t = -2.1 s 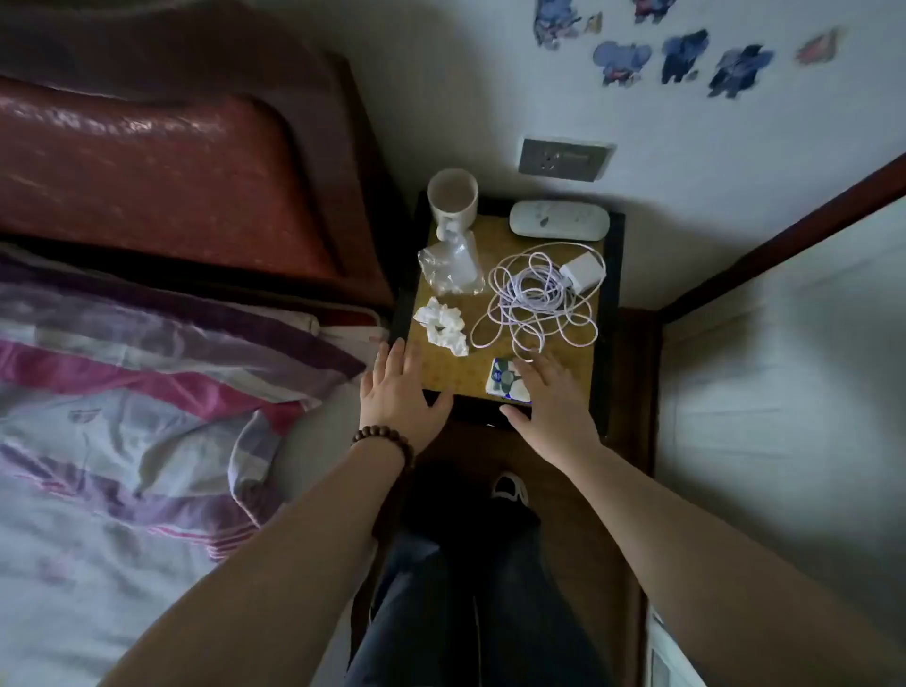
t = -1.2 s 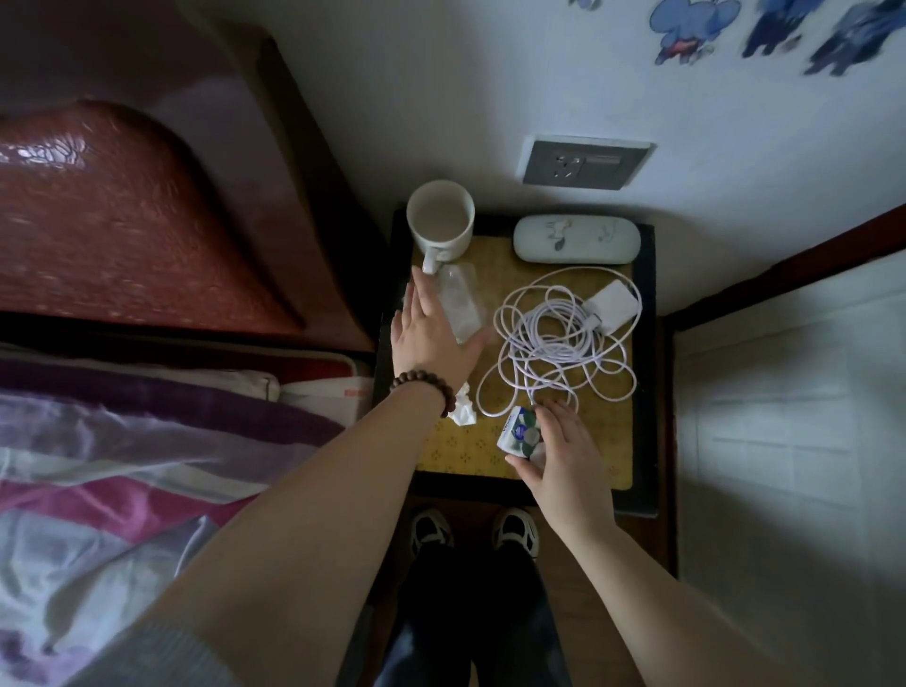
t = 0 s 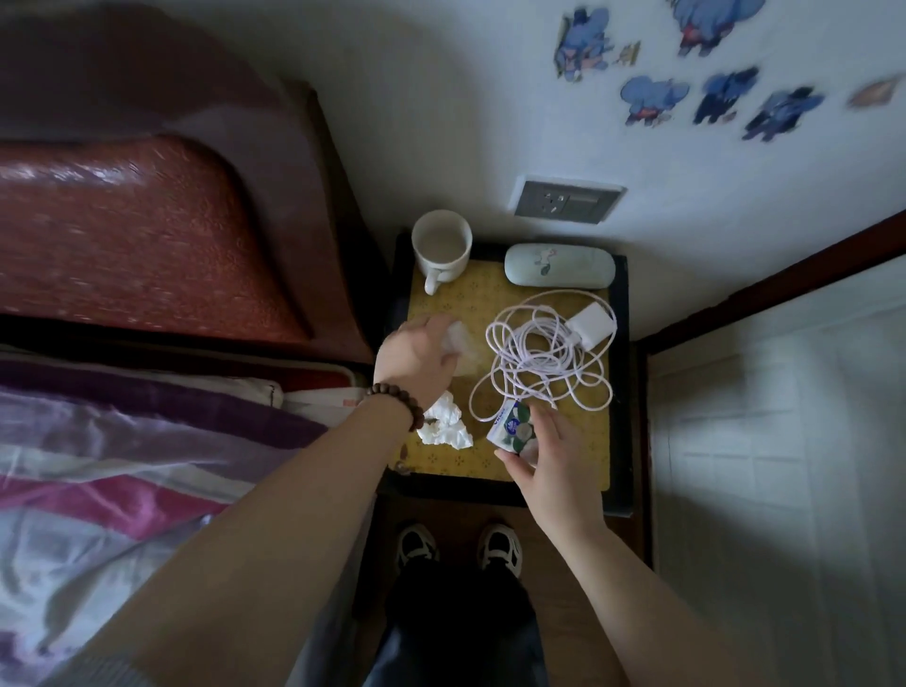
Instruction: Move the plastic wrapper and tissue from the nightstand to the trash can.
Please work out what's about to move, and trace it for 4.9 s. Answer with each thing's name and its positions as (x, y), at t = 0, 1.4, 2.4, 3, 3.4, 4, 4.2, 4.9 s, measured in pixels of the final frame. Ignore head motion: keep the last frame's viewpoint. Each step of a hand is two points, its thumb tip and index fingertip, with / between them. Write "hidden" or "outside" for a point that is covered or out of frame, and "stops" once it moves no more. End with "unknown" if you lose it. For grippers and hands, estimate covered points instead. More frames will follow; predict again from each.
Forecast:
small printed box: (515, 429) outside hidden hidden hidden hidden hidden hidden
right hand: (499, 446)/(530, 399) outside unknown

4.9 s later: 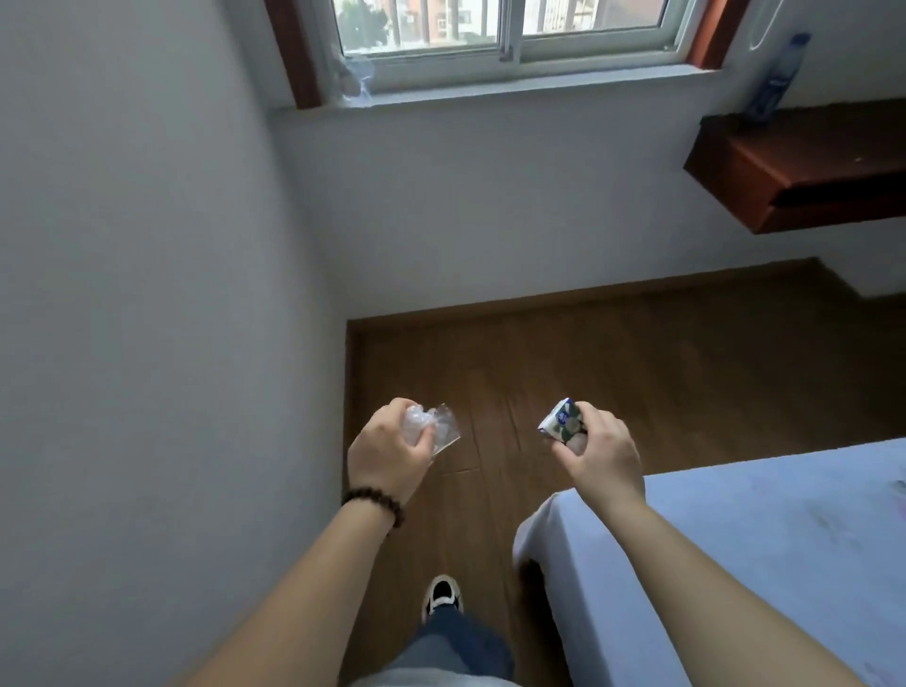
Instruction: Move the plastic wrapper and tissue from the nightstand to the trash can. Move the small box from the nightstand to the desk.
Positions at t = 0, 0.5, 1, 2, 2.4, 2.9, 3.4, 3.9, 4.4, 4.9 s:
clear plastic wrapper: (432, 426) (543, 268) (728, 201) outside outside outside outside hidden hidden hidden
small printed box: (563, 424) (634, 295) (800, 241) outside outside outside outside outside outside outside
left hand: (431, 423)/(420, 413) (543, 263)/(537, 256) (727, 197)/(725, 192) outside outside outside outside outside outside outside
right hand: (552, 437)/(574, 406) (620, 305)/(645, 293) (780, 250)/(812, 245) outside outside outside outside outside outside outside

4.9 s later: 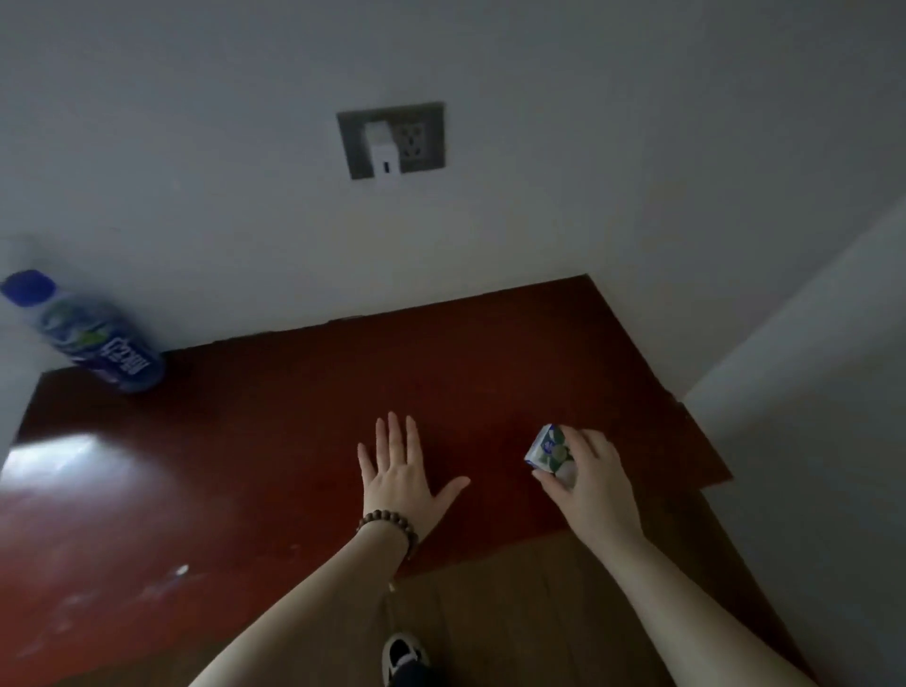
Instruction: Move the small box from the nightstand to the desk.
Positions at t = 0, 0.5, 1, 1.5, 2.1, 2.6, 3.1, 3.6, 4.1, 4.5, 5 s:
small printed box: (551, 453) (469, 387) (533, 349) (539, 321) (551, 281) (554, 274) hidden hidden hidden hidden hidden
left hand: (467, 472)/(405, 415) (457, 469)/(399, 421) (479, 426)/(414, 390) (498, 400)/(435, 373) (497, 402)/(436, 374) (456, 390)/(412, 361) (173, 563)/(98, 582) outside outside unknown
right hand: (535, 469)/(559, 424) (465, 410)/(472, 367) (533, 370)/(534, 341) (532, 333)/(545, 302) (519, 320)/(540, 288) (497, 312)/(506, 284) (238, 485)/(230, 448) outside outside outside unknown

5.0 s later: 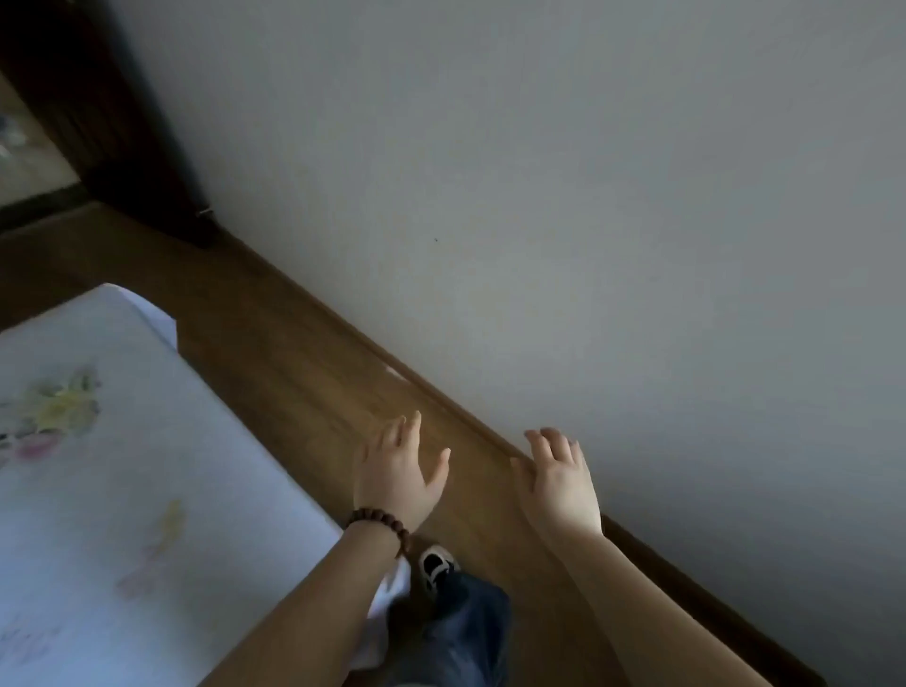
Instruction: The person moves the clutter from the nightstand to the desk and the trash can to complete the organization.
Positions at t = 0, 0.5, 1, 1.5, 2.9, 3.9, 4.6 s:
left hand: (445, 448)/(417, 411) (309, 272)/(274, 264) (189, 174)/(156, 178) (73, 135)/(41, 142) outside outside unknown
right hand: (524, 459)/(529, 430) (368, 263)/(372, 252) (245, 166)/(249, 164) (131, 131)/(135, 130) outside outside outside

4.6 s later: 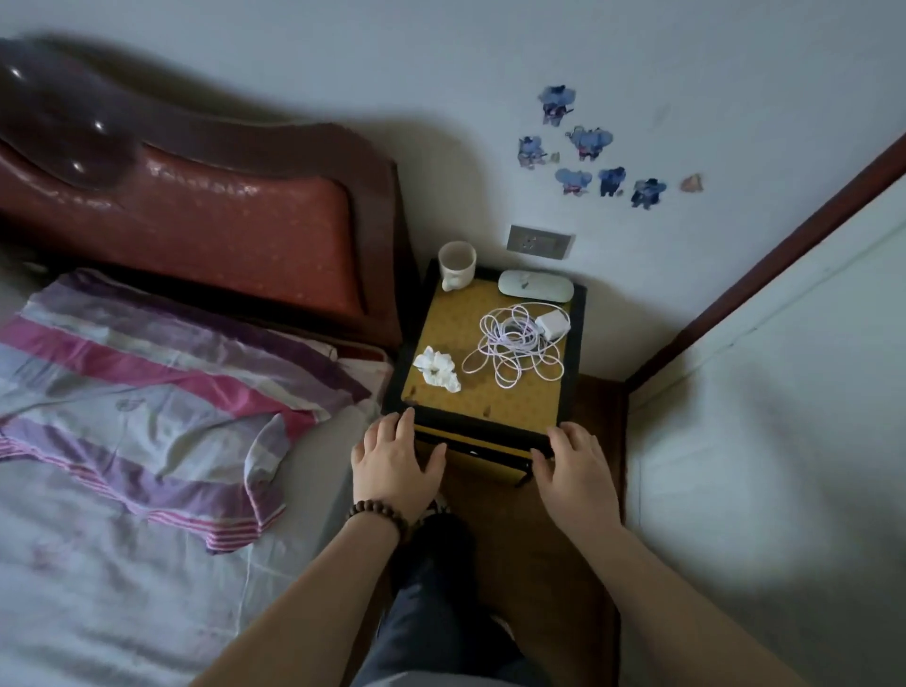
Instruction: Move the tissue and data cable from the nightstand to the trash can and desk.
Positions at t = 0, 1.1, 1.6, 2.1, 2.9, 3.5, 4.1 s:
crumpled white tissue: (437, 368) (446, 356) (436, 355) (434, 355) (205, 498) outside hidden
white data cable with charger: (517, 341) (517, 341) (510, 341) (514, 338) (292, 392) outside hidden
left hand: (441, 438)/(408, 402) (448, 359)/(441, 334) (441, 358)/(432, 335) (440, 355)/(428, 336) (224, 482)/(176, 478) outside unknown
right hand: (537, 451)/(545, 431) (489, 350)/(502, 306) (508, 370)/(488, 314) (511, 348)/(502, 314) (296, 412)/(252, 364) outside unknown

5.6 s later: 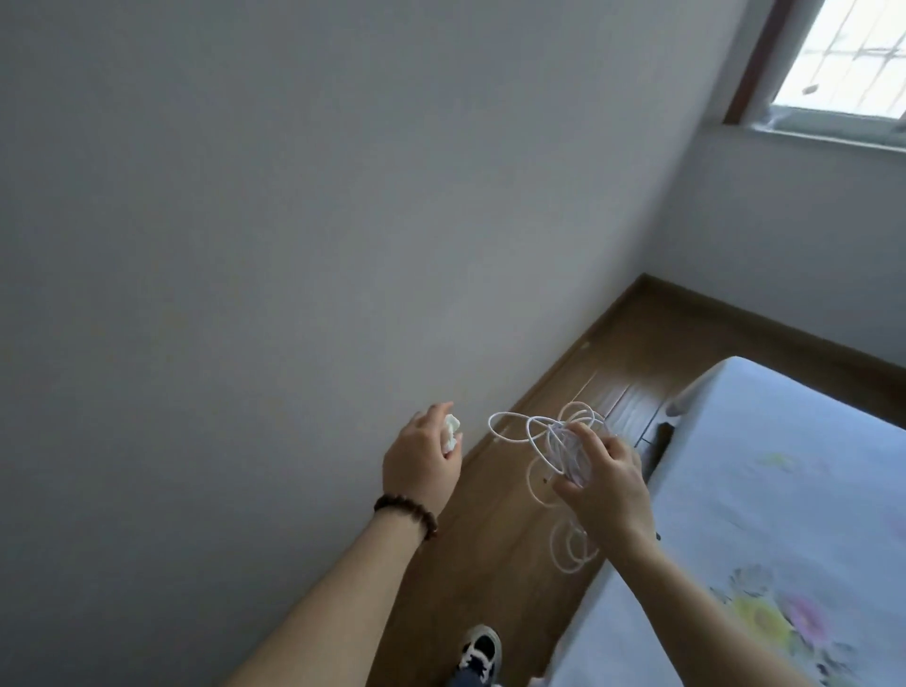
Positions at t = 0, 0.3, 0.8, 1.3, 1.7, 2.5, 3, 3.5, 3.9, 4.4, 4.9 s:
crumpled white tissue: (450, 433) (529, 312) (629, 225) (707, 172) (777, 172) outside outside outside outside outside outside
white data cable with charger: (566, 452) (619, 344) (699, 247) (761, 194) (824, 197) outside outside outside outside outside outside
left hand: (456, 435)/(449, 406) (533, 314)/(532, 292) (632, 230)/(636, 211) (710, 174)/(716, 160) (778, 174)/(785, 162) outside outside outside outside outside outside
right hand: (552, 479)/(569, 422) (602, 361)/(628, 320) (686, 257)/(713, 229) (750, 201)/(777, 180) (814, 201)/(841, 186) outside outside outside outside outside outside

